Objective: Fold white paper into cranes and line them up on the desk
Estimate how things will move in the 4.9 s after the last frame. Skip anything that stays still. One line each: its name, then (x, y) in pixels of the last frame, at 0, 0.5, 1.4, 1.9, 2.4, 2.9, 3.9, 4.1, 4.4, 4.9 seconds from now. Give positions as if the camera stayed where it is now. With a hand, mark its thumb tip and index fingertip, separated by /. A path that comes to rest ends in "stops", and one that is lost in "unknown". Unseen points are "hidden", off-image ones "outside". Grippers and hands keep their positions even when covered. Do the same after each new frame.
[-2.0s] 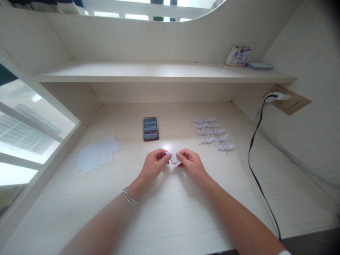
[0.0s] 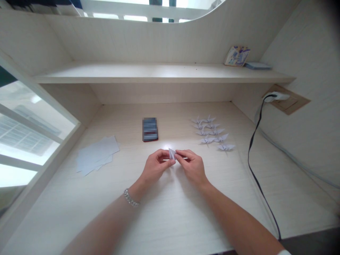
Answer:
small folded white paper: (172, 154) (173, 157) (174, 159) (172, 154) (172, 155) (174, 160) (173, 164) (174, 165) (173, 166) (174, 170)
left hand: (175, 162)/(173, 157) (176, 165)/(173, 159) (176, 168)/(173, 161) (173, 161)/(171, 158) (171, 157)/(170, 157) (173, 159)/(172, 157) (173, 159)/(174, 157) (174, 159)/(174, 159) (173, 159)/(174, 160) (176, 162)/(176, 163)
right hand: (178, 156)/(175, 152) (177, 157)/(174, 153) (177, 157)/(176, 157) (174, 161)/(174, 157) (173, 161)/(173, 159) (175, 157)/(175, 157) stops

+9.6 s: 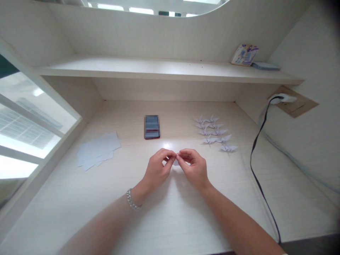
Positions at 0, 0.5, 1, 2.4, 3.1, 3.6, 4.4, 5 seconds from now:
left hand: (175, 158)/(177, 157) (177, 160)/(175, 157) (176, 159)/(175, 157) (175, 159)/(178, 156) (173, 158)/(176, 148) (175, 159)/(178, 154) (178, 161)/(176, 163) (173, 155)/(172, 159)
right hand: (179, 158)/(180, 153) (178, 157)/(181, 152) (179, 157)/(182, 151) (179, 157)/(182, 152) (178, 158)/(181, 152) (179, 157)/(182, 155) (179, 155)/(181, 149) (171, 160)/(174, 163)

